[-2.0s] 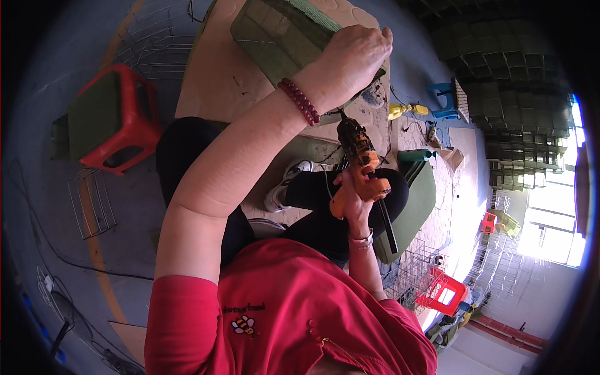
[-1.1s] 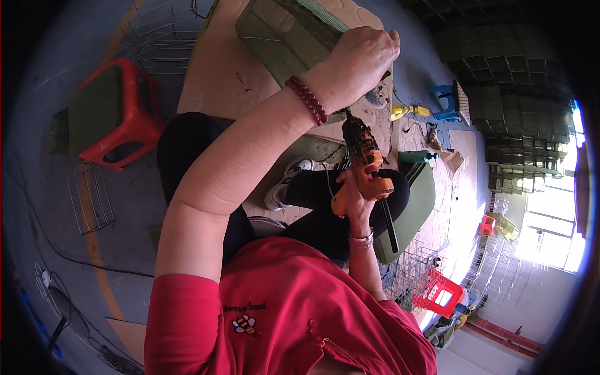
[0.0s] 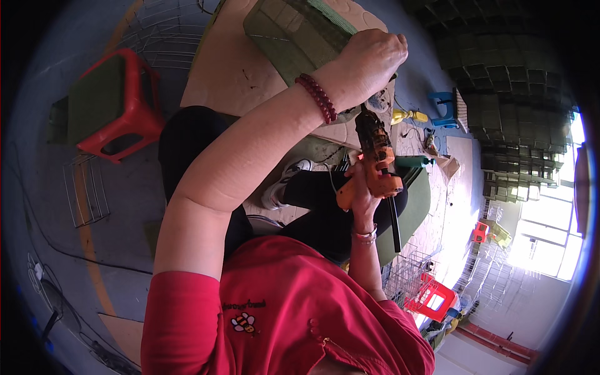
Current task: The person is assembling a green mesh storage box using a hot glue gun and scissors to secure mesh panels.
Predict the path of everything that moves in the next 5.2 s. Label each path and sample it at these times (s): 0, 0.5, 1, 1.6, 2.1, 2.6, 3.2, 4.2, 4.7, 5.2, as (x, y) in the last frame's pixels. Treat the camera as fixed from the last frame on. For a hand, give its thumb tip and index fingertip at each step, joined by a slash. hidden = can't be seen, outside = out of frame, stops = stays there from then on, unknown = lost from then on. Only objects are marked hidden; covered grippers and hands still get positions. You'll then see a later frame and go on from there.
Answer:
green mesh storage box: (307, 41) (305, 42) (305, 39) (306, 40) (307, 41) (306, 40) (305, 38) (330, 30) (304, 15) (311, 22)
orange hot glue gun: (377, 164) (375, 166) (372, 167) (371, 167) (369, 166) (370, 167) (374, 167) (380, 109) (357, 106) (399, 122)
left hand: (384, 58)/(405, 40) (383, 52)/(398, 41) (380, 50)/(397, 38) (381, 50)/(400, 35) (379, 55)/(401, 36) (377, 59)/(398, 35) (376, 58)/(396, 32) outside outside outside
right hand: (354, 166)/(354, 165) (352, 166)/(355, 162) (349, 169)/(348, 169) (350, 170)/(349, 169) (348, 171)/(348, 170) (348, 173)/(347, 175) (352, 171)/(352, 170) (376, 123)/(383, 114) (358, 113)/(359, 99) (326, 78)/(330, 63)

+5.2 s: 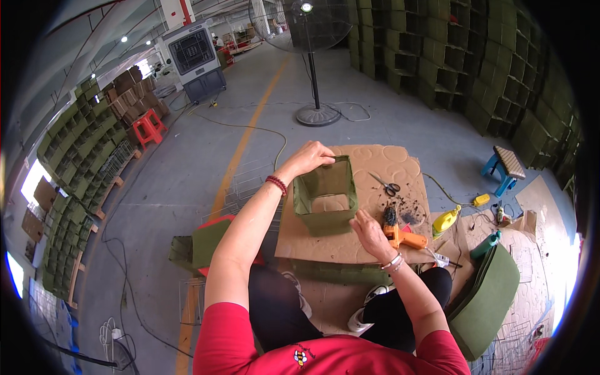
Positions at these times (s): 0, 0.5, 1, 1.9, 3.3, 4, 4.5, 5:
green mesh storage box: (324, 195) (335, 206) (336, 200) (333, 198) (334, 202) (331, 201) (344, 200) (345, 199)
left hand: (332, 162)/(330, 158) (320, 152)/(321, 144) (333, 244)/(339, 234) (330, 223)/(337, 208) (324, 217)/(334, 197) (300, 223)/(300, 212) (329, 221)/(330, 198) (352, 216)/(360, 198)
right hand: (352, 224)/(355, 212) (382, 233)/(381, 226) (352, 246)/(346, 229) (348, 222)/(344, 209) (348, 222)/(342, 207) (333, 227)/(327, 207) (371, 217)/(360, 205) (369, 215)/(358, 204)

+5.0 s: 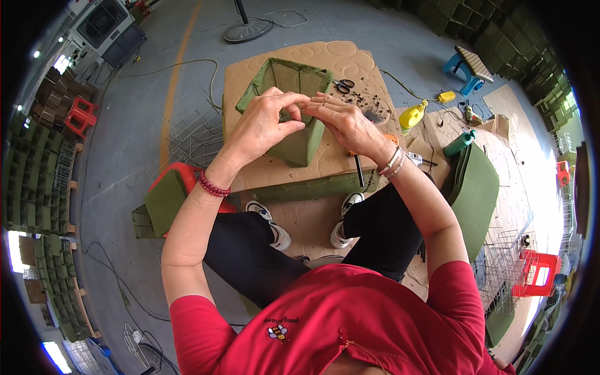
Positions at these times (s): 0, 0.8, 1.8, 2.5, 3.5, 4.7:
left hand: (300, 125)/(306, 100) (299, 124)/(307, 101) (283, 130)/(288, 116) (297, 124)/(314, 98) (284, 130)/(298, 113) (266, 119)/(267, 95)
right hand: (323, 120)/(306, 108) (322, 121)/(306, 109) (312, 136)/(307, 120) (307, 132)/(308, 126) (304, 137)/(307, 129) (302, 135)/(302, 119)

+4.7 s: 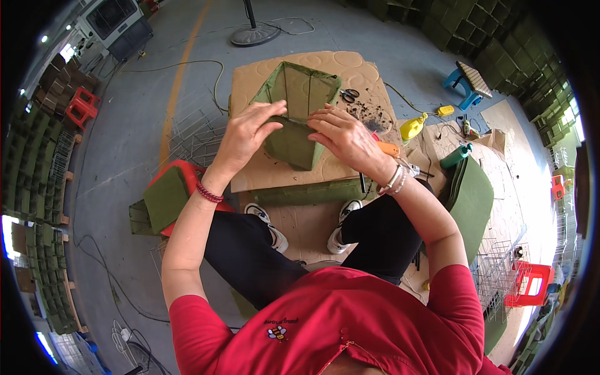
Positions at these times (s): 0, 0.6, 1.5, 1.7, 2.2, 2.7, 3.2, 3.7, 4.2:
left hand: (278, 120)/(282, 97) (281, 107)/(285, 88) (302, 141)/(311, 101) (304, 140)/(314, 102) (270, 134)/(290, 102) (300, 143)/(303, 117) (269, 131)/(279, 104) (290, 115)/(296, 94) (294, 138)/(298, 123)
right hand: (312, 138)/(312, 122) (304, 136)/(310, 126) (310, 140)/(307, 113) (314, 138)/(311, 114) (294, 139)/(287, 125) (333, 122)/(321, 107) (305, 128)/(302, 119) (340, 92)/(332, 82) (327, 129)/(317, 118)

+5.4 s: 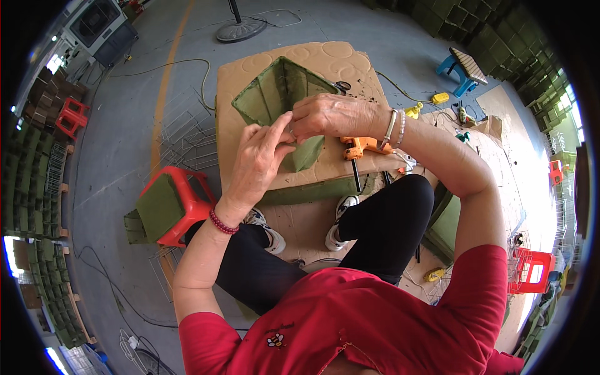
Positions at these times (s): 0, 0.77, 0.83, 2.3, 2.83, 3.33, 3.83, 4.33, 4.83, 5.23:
green mesh storage box: (285, 109) (290, 110) (289, 111) (296, 169) (302, 179) (304, 178) (307, 177) (306, 178) (301, 170) (291, 164)
left hand: (289, 148)/(293, 114) (275, 139)/(287, 107) (275, 140)/(292, 110) (338, 223)/(349, 202) (340, 235)/(343, 225) (332, 233)/(336, 221) (335, 235)/(338, 223) (334, 237)/(339, 224) (334, 232)/(337, 216) (320, 218)/(327, 198)
right hand: (306, 143)/(308, 134) (300, 146)/(294, 134) (297, 147)/(296, 138) (346, 173)/(363, 183) (352, 204)/(357, 224) (348, 205)/(358, 225) (348, 205)/(370, 214) (349, 189)/(374, 200) (348, 177)/(368, 193) (333, 166)/(351, 180)

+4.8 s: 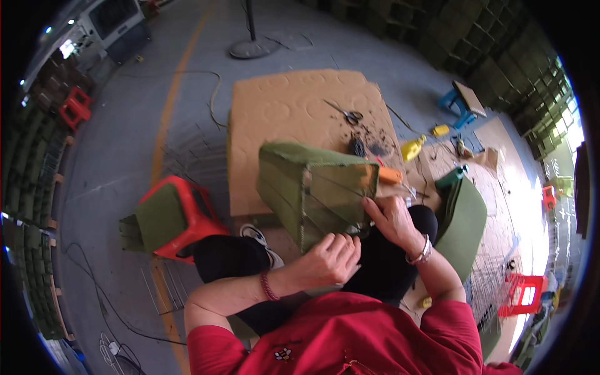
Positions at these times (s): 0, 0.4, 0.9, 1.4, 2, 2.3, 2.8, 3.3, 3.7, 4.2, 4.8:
green mesh storage box: (317, 192) (310, 186) (305, 202) (302, 196) (306, 195) (319, 192) (319, 185) (318, 184) (317, 183) (314, 178) (313, 169)
left hand: (348, 254)/(351, 239) (336, 240)/(347, 221) (309, 262)/(320, 251) (306, 252)/(321, 240) (300, 201)/(291, 173) (298, 175)/(308, 158) (296, 170)/(305, 155) (293, 171)/(300, 156) (290, 169)/(292, 154) (282, 165)/(281, 148) (272, 143)/(271, 129)
right hand: (363, 201)/(378, 218) (349, 191)/(364, 205) (342, 208)/(359, 218) (337, 258)/(328, 241) (335, 248)/(326, 235) (335, 252)/(323, 235) (324, 252)/(315, 238) (313, 258)/(302, 241) (310, 251)/(309, 238) (293, 250)/(296, 225) (292, 193)/(299, 168)

